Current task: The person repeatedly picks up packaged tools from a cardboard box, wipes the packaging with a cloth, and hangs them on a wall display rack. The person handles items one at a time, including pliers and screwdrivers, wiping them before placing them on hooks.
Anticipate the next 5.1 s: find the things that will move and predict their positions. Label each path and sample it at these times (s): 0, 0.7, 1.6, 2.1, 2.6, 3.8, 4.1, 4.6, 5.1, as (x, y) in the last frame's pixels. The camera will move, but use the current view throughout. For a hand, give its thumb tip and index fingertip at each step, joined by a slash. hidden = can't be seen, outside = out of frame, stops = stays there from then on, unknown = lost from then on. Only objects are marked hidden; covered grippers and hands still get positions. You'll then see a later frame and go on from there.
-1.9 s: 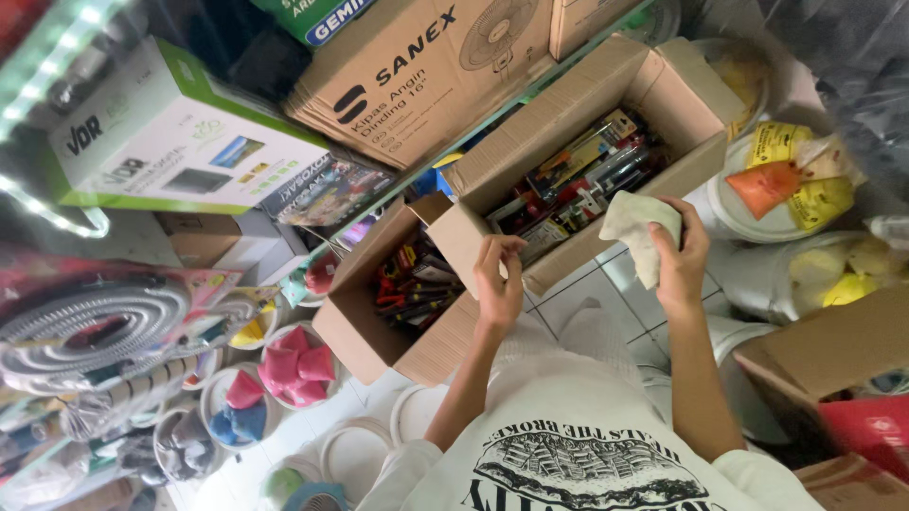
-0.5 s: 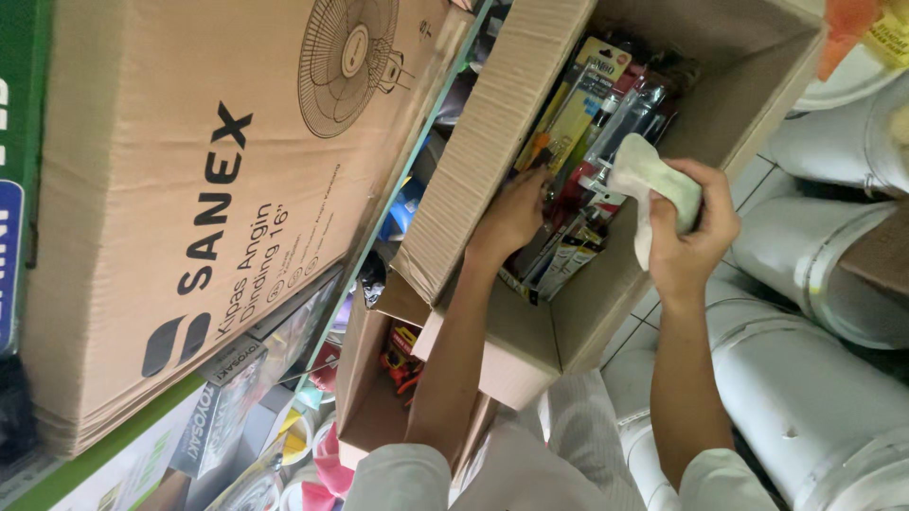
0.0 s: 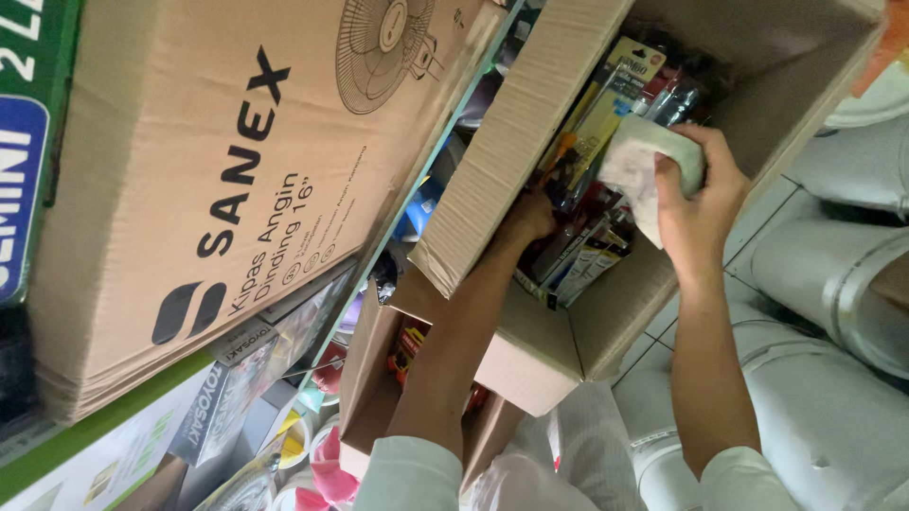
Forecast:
pale green cloth: (648, 168) (640, 172) (763, 243) outside outside outside outside outside outside
black and red flashlight in orange blister pack: hidden (563, 218) (596, 282) (749, 472) outside outside outside outside outside
left hand: (553, 222)/(537, 174) (561, 207)/(558, 193) (578, 205)/(568, 198) (743, 357)/(745, 368) outside outside outside outside outside
right hand: (667, 159)/(676, 134) (648, 165)/(656, 143) (809, 257)/(845, 221) (895, 496)/outside outside outside outside outside outside

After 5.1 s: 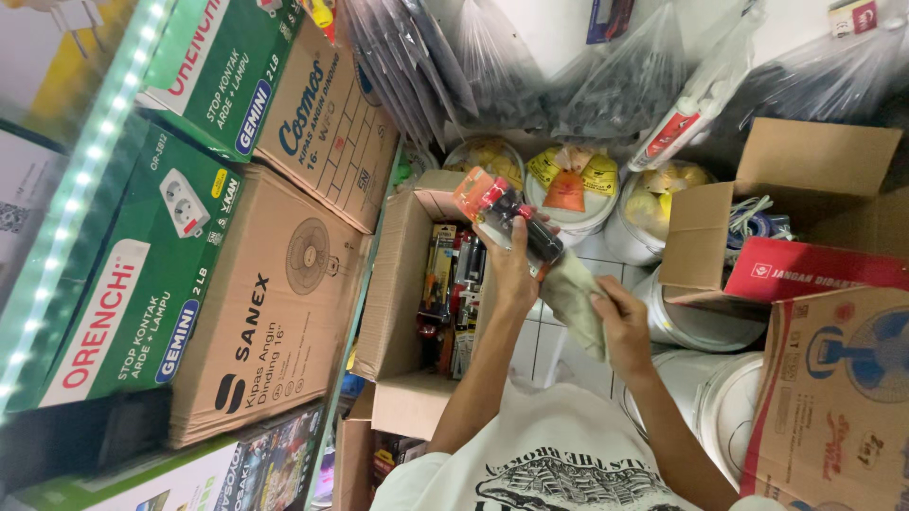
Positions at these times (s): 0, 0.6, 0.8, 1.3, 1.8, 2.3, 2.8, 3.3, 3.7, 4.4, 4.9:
pale green cloth: (574, 298) (573, 246) (577, 278) (573, 259) (582, 242) (551, 300) (604, 266) (618, 256) (588, 245) (635, 297) (654, 300)
black and red flashlight in orange blister pack: (510, 223) (544, 256) (534, 258) (538, 259) (551, 273) (510, 257) (564, 285) (549, 272) (558, 284) (581, 311) (605, 323)
left hand: (518, 218)/(502, 207) (517, 241)/(544, 236) (509, 243)/(534, 238) (514, 247)/(511, 229) (553, 263)/(533, 229) (486, 243)/(475, 224) (542, 267)/(546, 242) (530, 260)/(534, 239) (539, 264)/(549, 248) (564, 296)/(584, 280) (592, 314)/(607, 285)
right hand: (593, 295)/(581, 285) (576, 277)/(577, 253) (581, 296)/(577, 278) (567, 289)/(575, 267) (575, 280)/(579, 253) (557, 337)/(550, 315) (584, 291)/(598, 268) (626, 264)/(630, 238) (596, 267)/(592, 246) (649, 306)/(649, 291) (672, 315)/(671, 301)

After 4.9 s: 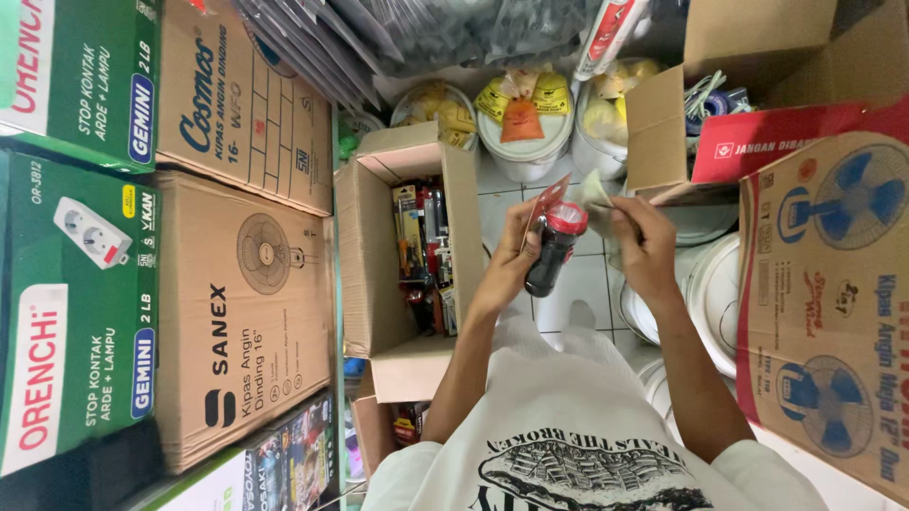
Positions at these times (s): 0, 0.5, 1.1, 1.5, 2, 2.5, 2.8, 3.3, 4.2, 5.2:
pale green cloth: (596, 202) (628, 200) (595, 210) (628, 243) (621, 156) (623, 216) (623, 196) (586, 178) (561, 213) (622, 185)
black and red flashlight in orange blister pack: (551, 237) (585, 212) (551, 182) (556, 201) (591, 230) (532, 205) (582, 206) (547, 188) (522, 188) (537, 212)
left hand: (535, 232)/(545, 199) (575, 189)/(547, 153) (537, 175)/(525, 161) (524, 177)/(523, 152) (568, 198)/(599, 202) (500, 199)/(510, 185) (552, 186)/(564, 170) (547, 171)/(541, 156) (491, 185)/(501, 164) (503, 202)/(548, 184)
right hand: (616, 212)/(613, 199) (618, 226)/(627, 198) (591, 246)/(587, 215) (651, 247)/(642, 227) (630, 197)/(627, 172) (644, 219)/(634, 191) (606, 196)/(609, 170) (580, 212)/(573, 192) (563, 249)/(552, 225) (650, 196)/(645, 172)

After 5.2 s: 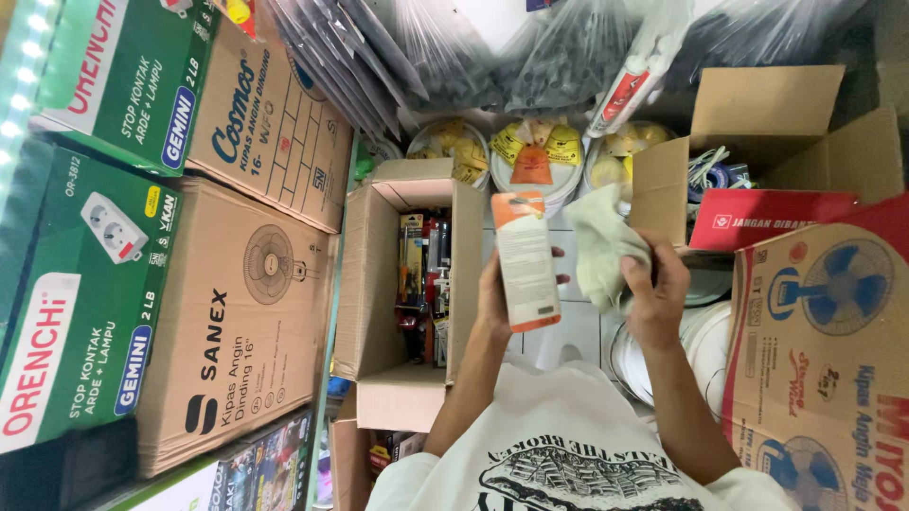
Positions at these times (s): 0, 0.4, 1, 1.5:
pale green cloth: (604, 247) (543, 274) (619, 290) (681, 273)
black and red flashlight in orange blister pack: (525, 261) (528, 258) (560, 260) (657, 250)
left hand: (495, 249)/(539, 236) (499, 241)/(541, 237) (576, 263)/(546, 215) (630, 223)/(622, 192)
right hand: (628, 261)/(626, 238) (541, 319)/(532, 295) (647, 270)/(634, 266) (688, 229)/(682, 239)

